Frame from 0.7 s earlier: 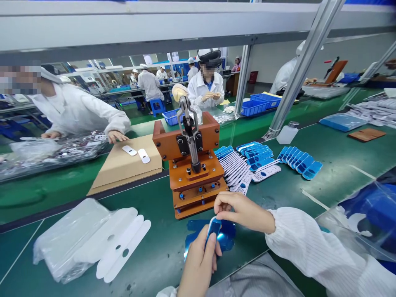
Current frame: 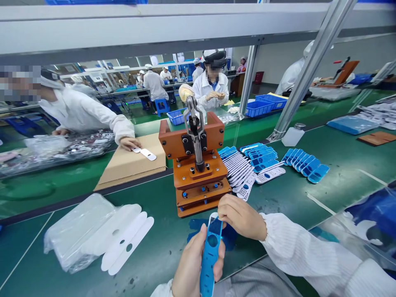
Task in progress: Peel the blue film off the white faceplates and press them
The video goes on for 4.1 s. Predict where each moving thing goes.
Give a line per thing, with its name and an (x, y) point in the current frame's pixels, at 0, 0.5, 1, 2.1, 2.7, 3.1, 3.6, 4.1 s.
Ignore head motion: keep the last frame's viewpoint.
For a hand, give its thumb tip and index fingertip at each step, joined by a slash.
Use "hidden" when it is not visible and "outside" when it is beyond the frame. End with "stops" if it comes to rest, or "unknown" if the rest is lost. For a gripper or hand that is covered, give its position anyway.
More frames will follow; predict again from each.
white printed faceplate: (210, 254) (191, 240) (143, 228) (202, 191) (200, 194) (203, 192) (203, 192) hidden
blue protective film: (210, 254) (196, 244) (212, 237) (211, 245) stops
white oval cover plate: (131, 245) (131, 245) hidden hidden (133, 241) (132, 245) (207, 233) (204, 192)
left hand: (208, 222)/(224, 254) (181, 219)/(194, 214) (123, 227)/(129, 217) (153, 166)/(135, 136) (130, 246)/(127, 237) (130, 243)/(124, 239) (211, 228)/(207, 236) (176, 201)/(176, 192)
right hand: (221, 216)/(223, 222) (211, 242)/(214, 253) (232, 222)/(234, 225) (213, 189)/(210, 181) (217, 187)/(214, 180) (239, 184)/(235, 182) (219, 234)/(211, 214) (219, 189)/(217, 179)

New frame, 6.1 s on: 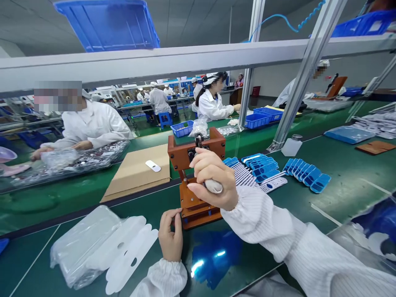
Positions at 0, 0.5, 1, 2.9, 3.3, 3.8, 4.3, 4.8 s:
white oval cover plate: (208, 201) (209, 200) (138, 201) (154, 169) stops
press lever with wrapped handle: (210, 178) (194, 118) stops
white printed faceplate: hidden hidden hidden (219, 254) (215, 261) (213, 264) (173, 241) (197, 240)
blue protective film: hidden hidden hidden (225, 250) (214, 261) (212, 268) (204, 256) (222, 247)
left hand: (178, 219)/(181, 214) (197, 206)/(195, 204) (132, 207)/(132, 219) (215, 249)/(230, 267) (210, 235)/(226, 247) (205, 232)/(224, 259) (154, 233)/(167, 223) (191, 242)/(188, 227)
right hand: (191, 193)/(205, 195) (201, 110)/(209, 84) (279, 195)/(271, 187) unknown

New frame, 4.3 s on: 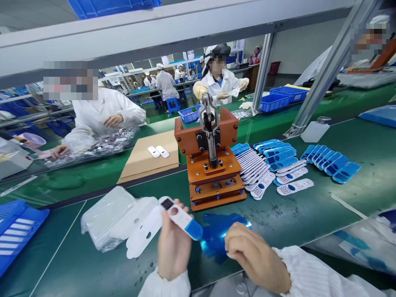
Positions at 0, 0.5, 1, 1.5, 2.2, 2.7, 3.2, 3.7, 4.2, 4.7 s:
white printed faceplate: (181, 218) (204, 219) (237, 192) (217, 186) (215, 188) (215, 187) (215, 187) (215, 187) hidden hidden
blue protective film: (210, 233) (228, 226) (225, 233) stops
white oval cover plate: (147, 235) (147, 235) hidden hidden (153, 226) (155, 225) (157, 224) (219, 205) (215, 187) (215, 187)
left hand: (162, 210)/(175, 202) (197, 220)/(194, 207) (178, 136)/(180, 122) (174, 158)/(172, 136) (156, 228)/(148, 223) unknown
right hand: (233, 245)/(235, 256) (242, 225)/(240, 212) (248, 198)/(244, 189) (227, 184)/(223, 176) (225, 185)/(222, 171) (253, 186)/(250, 182) (251, 197)/(247, 190) (236, 206)/(231, 192) (229, 185)/(226, 175) (227, 185)/(225, 174)

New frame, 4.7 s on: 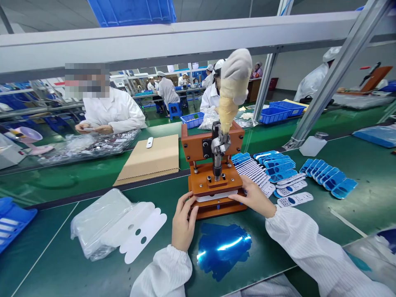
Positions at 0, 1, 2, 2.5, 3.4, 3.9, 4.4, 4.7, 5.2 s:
white oval cover plate: (217, 196) (216, 195) (208, 198) (161, 161) stops
white printed faceplate: hidden hidden hidden (293, 195) (281, 204) (228, 241) (230, 235) (225, 248) (223, 253)
blue protective film: hidden hidden hidden hidden (282, 204) (227, 241) (230, 233) (226, 248) (223, 255)
left hand: (195, 207)/(197, 197) (192, 207)/(188, 192) (198, 204)/(198, 207) (163, 171)/(166, 170) unknown
right hand: (229, 194)/(227, 182) (255, 164)/(247, 161) (246, 125)/(248, 107) (293, 204)/(288, 200) (286, 209)/(277, 203) (235, 213)/(230, 206) (232, 202)/(225, 226) (228, 216)/(231, 217) (232, 214)/(233, 220)

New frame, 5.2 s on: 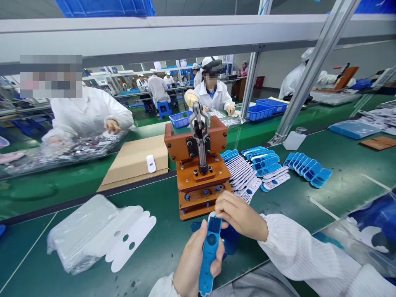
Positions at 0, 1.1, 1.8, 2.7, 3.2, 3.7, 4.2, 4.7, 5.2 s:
white printed faceplate: (210, 252) (149, 225) (217, 210) (206, 194) (206, 194) (206, 194) (206, 194) (206, 194) hidden
blue protective film: (210, 253) (214, 240) stops
white oval cover plate: (134, 243) (134, 243) (134, 243) (134, 243) (135, 241) (141, 244) (157, 253) (210, 216) (215, 193)
left hand: (207, 219)/(221, 256) (124, 222)/(134, 211) (191, 211)/(185, 193) (147, 219)/(146, 216) (135, 246)/(133, 234) (134, 254)/(137, 248) (157, 253)/(161, 245) (205, 208)/(208, 210) (173, 202)/(174, 196)
right hand: (218, 212)/(220, 218) (231, 224)/(235, 227) (238, 214)/(234, 204) (218, 191)/(213, 180) (231, 189)/(228, 183) (237, 192)/(233, 187) (238, 197)/(234, 191) (225, 221)/(219, 206) (230, 195)/(227, 187)

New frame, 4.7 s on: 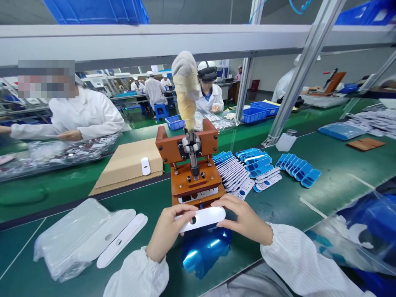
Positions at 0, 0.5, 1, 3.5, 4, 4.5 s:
white oval cover plate: (202, 218) (207, 195) (196, 198) (133, 200) (148, 161) (148, 161)
white faceplate with blue film: hidden hidden hidden (242, 192) (242, 189) (231, 211)
left hand: (197, 210)/(200, 212) (166, 204)/(168, 199) (179, 211)/(176, 198) (133, 196)/(132, 201) (159, 178)/(157, 178) (195, 225)/(199, 215)
right hand: (216, 223)/(212, 208) (223, 197)/(220, 189) (212, 195)/(209, 185) unknown

